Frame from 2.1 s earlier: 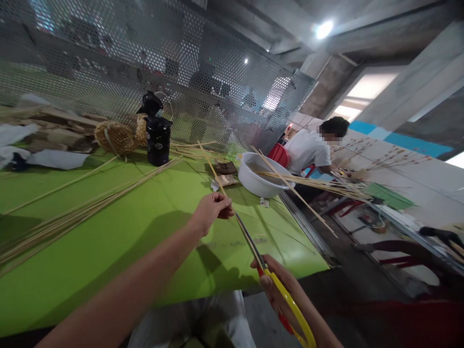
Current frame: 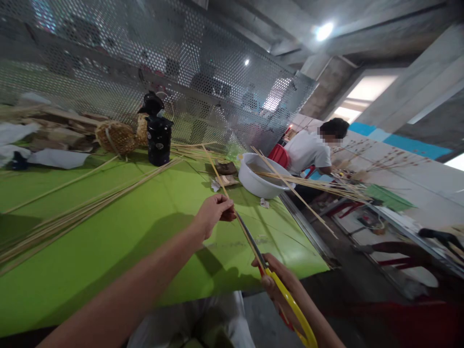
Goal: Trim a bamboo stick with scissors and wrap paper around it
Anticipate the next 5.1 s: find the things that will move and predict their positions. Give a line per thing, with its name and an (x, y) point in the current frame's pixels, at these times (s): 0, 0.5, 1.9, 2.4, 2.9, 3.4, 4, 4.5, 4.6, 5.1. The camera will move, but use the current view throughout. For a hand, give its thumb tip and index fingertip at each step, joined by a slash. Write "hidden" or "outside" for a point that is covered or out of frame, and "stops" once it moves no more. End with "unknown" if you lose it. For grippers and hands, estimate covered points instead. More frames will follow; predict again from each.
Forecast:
thin bamboo stick: (229, 201) (230, 202) (229, 202) (232, 205) (233, 206) (232, 206) (234, 208) stops

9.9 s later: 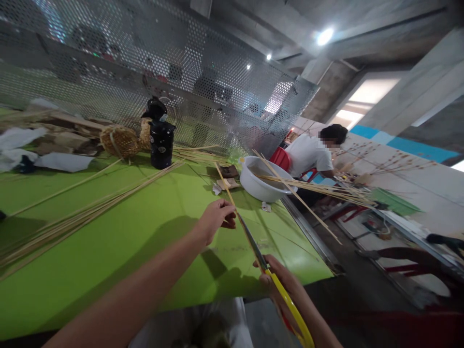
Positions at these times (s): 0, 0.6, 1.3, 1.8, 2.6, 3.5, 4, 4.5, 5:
thin bamboo stick: (240, 220) (240, 222) (243, 223) (240, 223) (242, 226) (242, 227) (242, 227) (244, 229) (242, 231)

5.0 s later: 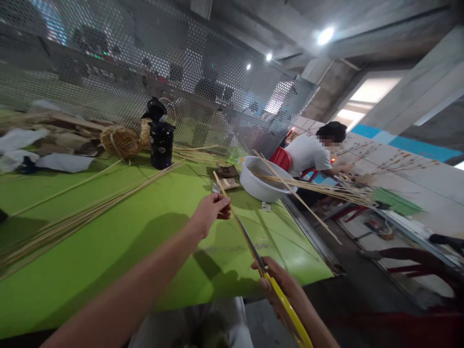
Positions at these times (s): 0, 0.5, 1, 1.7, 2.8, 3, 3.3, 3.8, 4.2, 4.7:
thin bamboo stick: (241, 231) (242, 232) (244, 234) (245, 237) (245, 238) (246, 241) (246, 242) (246, 242) (249, 244) (251, 246)

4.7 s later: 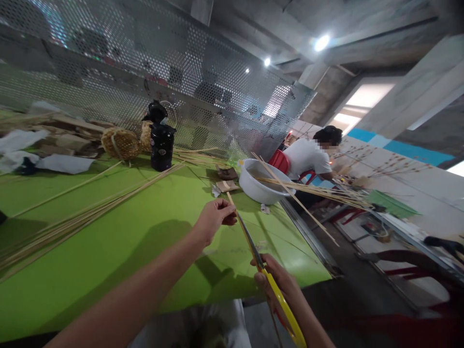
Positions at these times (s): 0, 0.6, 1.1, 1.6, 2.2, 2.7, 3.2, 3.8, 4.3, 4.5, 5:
yellow and red scissors: (265, 273) (265, 276) (265, 275) (265, 272) (264, 269) (263, 269) (263, 265) (263, 260) (262, 248) (261, 235) (263, 229)
thin bamboo stick: (251, 248) (249, 250) (251, 252) (252, 253) (252, 252) (252, 253) (254, 254) (254, 254) (250, 245) (236, 223) (229, 226)
left hand: (238, 207)/(233, 210) (232, 200)/(228, 205) (234, 204)/(232, 209) (235, 207)/(234, 210) (236, 207)/(233, 211) (235, 207)/(233, 211) (238, 211)/(236, 213) (242, 210)/(237, 214) (237, 206)/(233, 210) (225, 196)/(224, 199) (208, 183)/(207, 185)

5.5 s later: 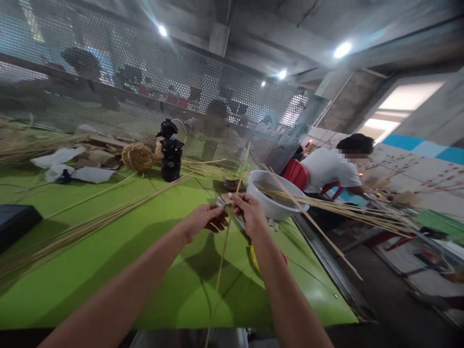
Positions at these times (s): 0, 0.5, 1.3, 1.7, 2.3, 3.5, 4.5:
thin bamboo stick: (229, 224) (228, 241) (204, 214) (206, 217) (212, 215) (218, 216) (228, 207)
small white paper scrap: (220, 202) (220, 202) (221, 203) (221, 196) (225, 201) (219, 207) (233, 195)
left hand: (226, 208)/(226, 218) (237, 228)/(234, 229) (215, 198)/(215, 195) (217, 200)/(215, 200) (223, 208)/(219, 210) (222, 214)/(221, 217) (228, 213)/(223, 218)
right hand: (232, 197)/(232, 200) (240, 198)/(243, 205) (230, 200)/(228, 199) (225, 196)/(225, 198) (230, 197)/(232, 201) (221, 202)/(219, 211) (232, 198)/(232, 199)

